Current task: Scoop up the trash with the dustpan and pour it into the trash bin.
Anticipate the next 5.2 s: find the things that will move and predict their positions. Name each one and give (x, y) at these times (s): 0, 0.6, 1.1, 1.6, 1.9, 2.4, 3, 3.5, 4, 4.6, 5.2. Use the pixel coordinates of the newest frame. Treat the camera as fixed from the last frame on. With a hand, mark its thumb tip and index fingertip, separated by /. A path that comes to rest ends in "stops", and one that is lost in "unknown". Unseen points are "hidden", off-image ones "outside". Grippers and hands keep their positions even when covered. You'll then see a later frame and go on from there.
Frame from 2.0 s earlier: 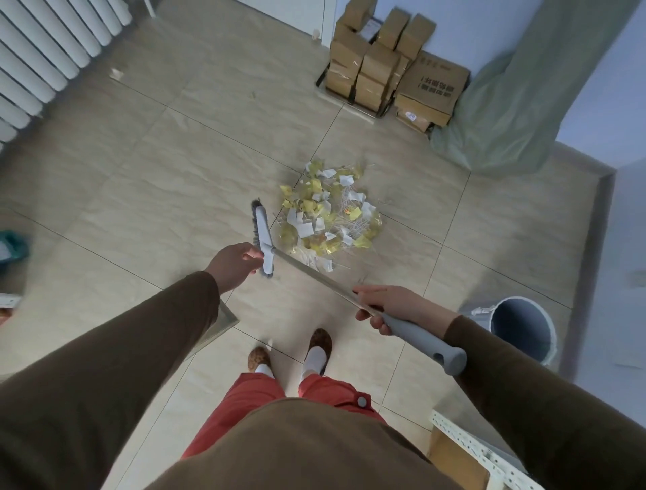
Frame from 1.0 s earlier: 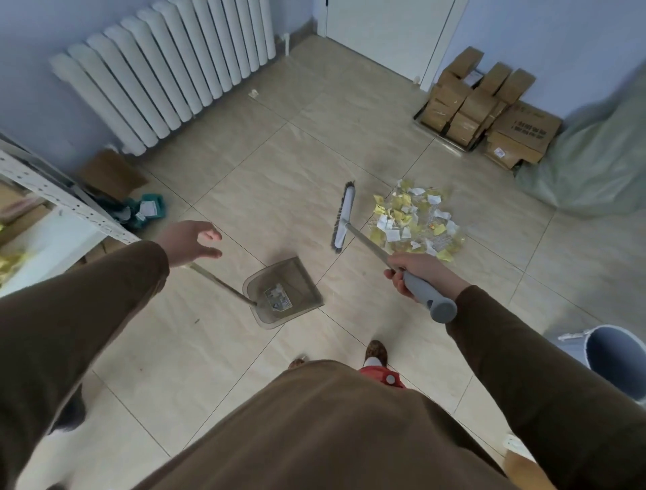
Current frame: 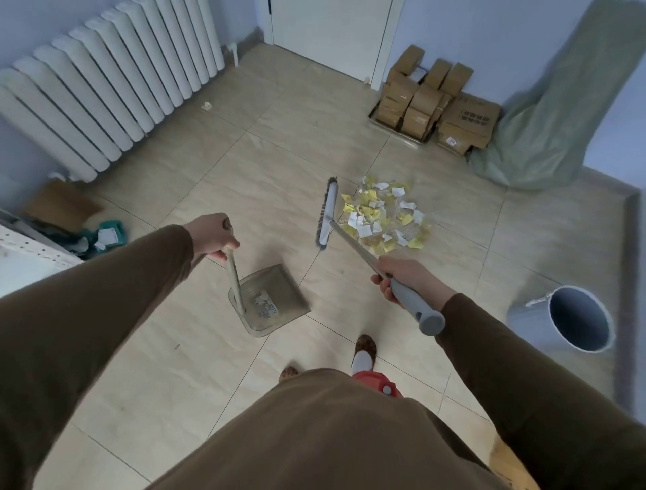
grey broom: (359, 250) (456, 193) (459, 183) (448, 156) (437, 150) (425, 185) (463, 195) (423, 199) (437, 209) (404, 204) (409, 210)
long-handled dustpan: (266, 300) (360, 229) (352, 207) (366, 167) (378, 156) (377, 157) (381, 165) (393, 172) (384, 179) stops
pile of yellow and white paper scraps: (383, 216) (383, 216) (383, 216) (383, 216) (383, 216) (390, 205) (417, 164) (412, 174) (407, 177) (392, 177) (396, 170)
left hand: (238, 246)/(231, 239) (327, 184)/(325, 175) (332, 155)/(326, 150) (344, 128)/(340, 124) (354, 114)/(350, 110) (360, 111)/(354, 107) (362, 127)/(357, 127) (377, 137)/(378, 134) (367, 143)/(363, 145) (374, 144)/(364, 149) (374, 139)/(379, 136)
right hand: (374, 262)/(375, 269) (459, 223)/(458, 228) (456, 207)/(457, 207) (452, 180)/(447, 179) (442, 165)/(437, 171) (461, 206)/(447, 201) (466, 214)/(460, 218) (431, 221)/(423, 221) (448, 236)/(443, 229) (407, 223)/(399, 224) (419, 230)/(411, 228)

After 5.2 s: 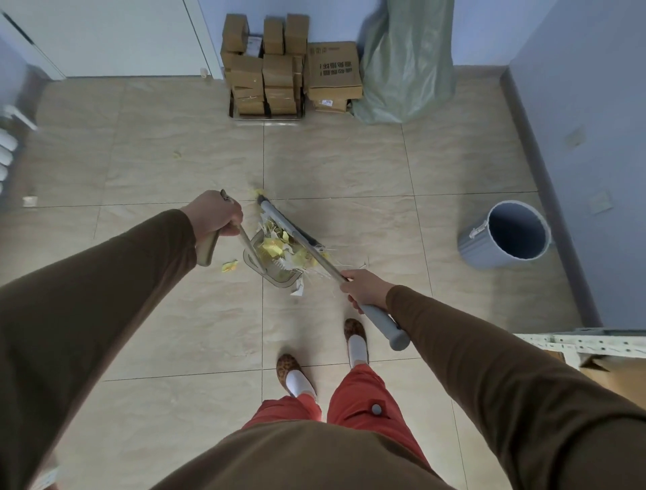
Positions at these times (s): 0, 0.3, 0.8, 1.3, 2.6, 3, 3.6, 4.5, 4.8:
grey broom: (325, 265) (366, 253) (550, 243) outside outside outside outside outside outside
long-handled dustpan: (275, 260) (291, 233) (395, 183) (504, 177) (537, 186) (537, 189) (542, 178) (460, 157) (417, 160)
pile of yellow and white paper scraps: (284, 249) (321, 231) (515, 196) outside outside outside (511, 233) stops
left hand: (235, 222)/(240, 212) (277, 198)/(278, 196) (492, 142)/(498, 137) outside (530, 281)/(557, 287) (511, 269)/(540, 277) (539, 232)/(569, 241) (557, 149)/(565, 138) (499, 123)/(500, 117)
right hand: (346, 287)/(338, 281) (391, 281)/(377, 275) (575, 284)/(555, 265) outside outside outside outside outside outside

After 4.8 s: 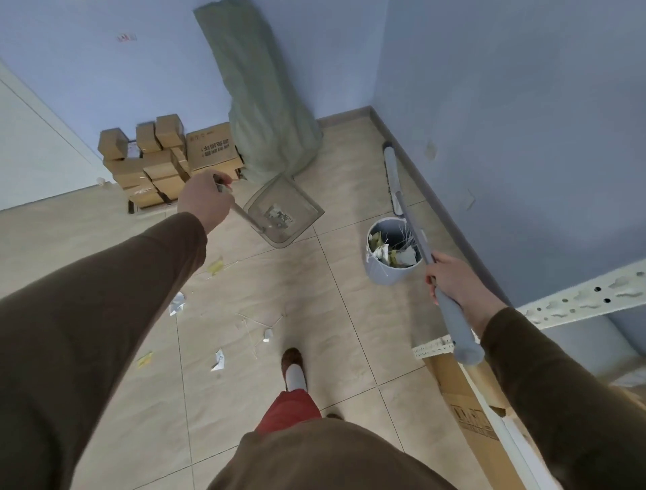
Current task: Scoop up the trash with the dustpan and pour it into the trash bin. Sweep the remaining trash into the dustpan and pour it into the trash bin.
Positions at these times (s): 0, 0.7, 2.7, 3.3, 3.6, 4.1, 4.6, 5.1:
grey broom: (415, 234) (352, 181) (416, 289) (305, 311) (308, 299) (304, 309) (333, 304) (306, 301)
long-handled dustpan: (282, 213) (282, 228) stops
left hand: (227, 193)/(233, 187) (235, 153)/(232, 147) (289, 255)/(291, 248) (251, 297)/(255, 289) (236, 306)/(240, 298) (223, 311)/(226, 304) (238, 311)/(242, 304) (235, 308)/(235, 297)
right hand: (427, 274)/(421, 259) (367, 206)/(367, 193) (403, 316)/(403, 321) (318, 340)/(311, 335) (316, 333)/(308, 323) (318, 337)/(315, 326) (347, 329)/(341, 327) (315, 325)/(306, 320)

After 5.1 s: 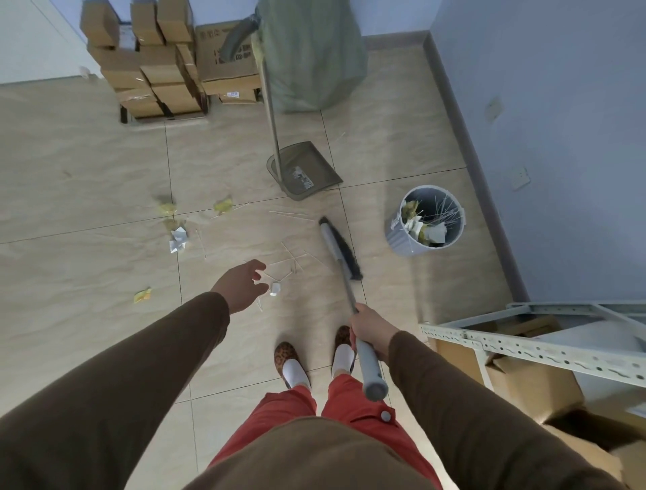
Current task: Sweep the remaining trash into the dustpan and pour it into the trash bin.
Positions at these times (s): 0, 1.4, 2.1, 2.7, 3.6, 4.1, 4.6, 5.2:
grey broom: (350, 293) (425, 137) (380, 155) (318, 255) (277, 226) (233, 173) (161, 182) (149, 209)
crumpled white paper scrap: (179, 239) (179, 239) (179, 239) (179, 239) (179, 239) (179, 239) (179, 239) (171, 251)
left hand: (265, 287)/(264, 270) (309, 173)/(311, 171) (277, 216)/(280, 211) (244, 274)/(248, 268) (199, 267)/(201, 259) (163, 261)/(163, 252) (94, 264)/(99, 256) (37, 280)/(44, 273)
right hand: (359, 324)/(347, 314) (454, 163)/(446, 156) (392, 183)/(388, 173) (325, 291)/(324, 270) (305, 259)/(297, 241) (256, 195)/(248, 188) (187, 208)/(184, 194) (197, 218)/(192, 209)

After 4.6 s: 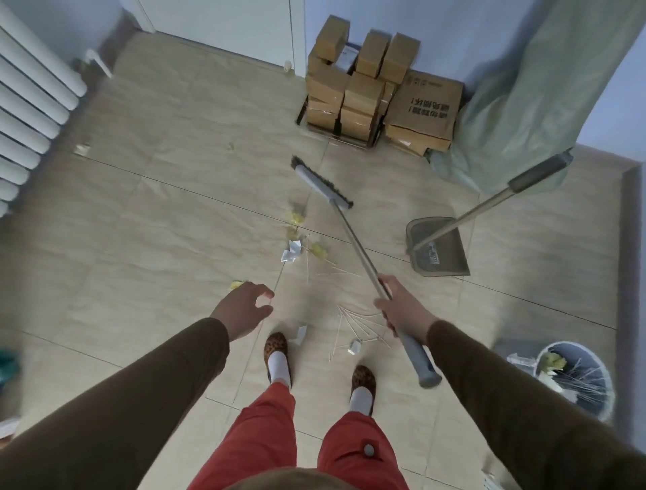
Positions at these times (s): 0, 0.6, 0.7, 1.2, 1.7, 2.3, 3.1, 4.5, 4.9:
grey broom: (363, 258) (332, 269) (328, 259) (230, 146) (242, 215) (371, 299) outside (500, 390) (518, 406)
yellow paper scrap: (236, 285) (236, 285) (236, 285) (236, 285) (236, 285) (301, 316) (315, 282) stops
crumpled white paper scrap: (292, 252) (288, 267) (283, 273) (283, 273) (283, 273) (319, 303) (327, 381) hidden hidden
white paper strip: (300, 334) (300, 334) (300, 334) (300, 334) (300, 334) (300, 334) (300, 334) (399, 360) (337, 308)
small white paper scrap: (354, 347) (354, 347) (354, 347) (354, 347) (354, 347) (354, 347) (354, 347) (384, 299) (338, 270)
left hand: (270, 307)/(272, 296) (214, 291)/(219, 283) (214, 283)/(219, 275) (176, 273)/(181, 265) (170, 296)/(174, 289) (226, 361)/(230, 346) (243, 445)/(250, 426) (351, 398)/(352, 383) (355, 394)/(354, 377)
right hand: (379, 300)/(377, 278) (383, 315)/(374, 294) (378, 308)/(372, 288) (244, 167)/(244, 168) (289, 235)/(274, 224) (455, 294)/(421, 289) outside (551, 408)/(516, 384) (586, 438)/(541, 397)

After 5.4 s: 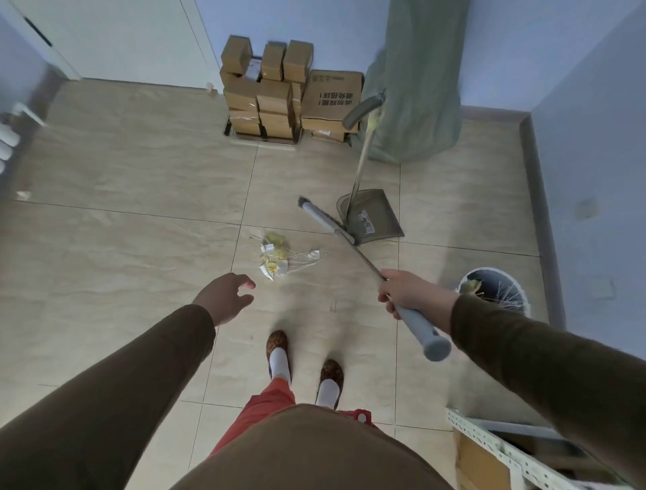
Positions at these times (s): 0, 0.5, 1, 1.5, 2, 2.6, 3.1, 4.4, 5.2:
grey broom: (367, 263) (285, 260) (336, 240) (382, 239) (375, 248) (291, 264) (268, 264) (279, 260) (234, 307)
long-handled dustpan: (369, 217) (369, 217) (369, 217) (390, 177) (373, 177) (194, 200) (116, 320) (175, 285) (169, 298)
left hand: (249, 296)/(252, 287) (230, 259)/(235, 252) (322, 147)/(315, 125) (400, 112)/(380, 106) (330, 119)/(323, 117) (105, 175)/(102, 175) (34, 288)/(33, 286) (110, 252)/(111, 254) (108, 258)/(109, 258)
right hand: (385, 291)/(375, 277) (291, 284)/(286, 281) (352, 266)/(342, 261) (398, 253)/(389, 255) (385, 263)/(380, 264) (300, 282)/(302, 286) (264, 274)/(274, 276) (315, 277)/(307, 263) (255, 330)/(252, 324)

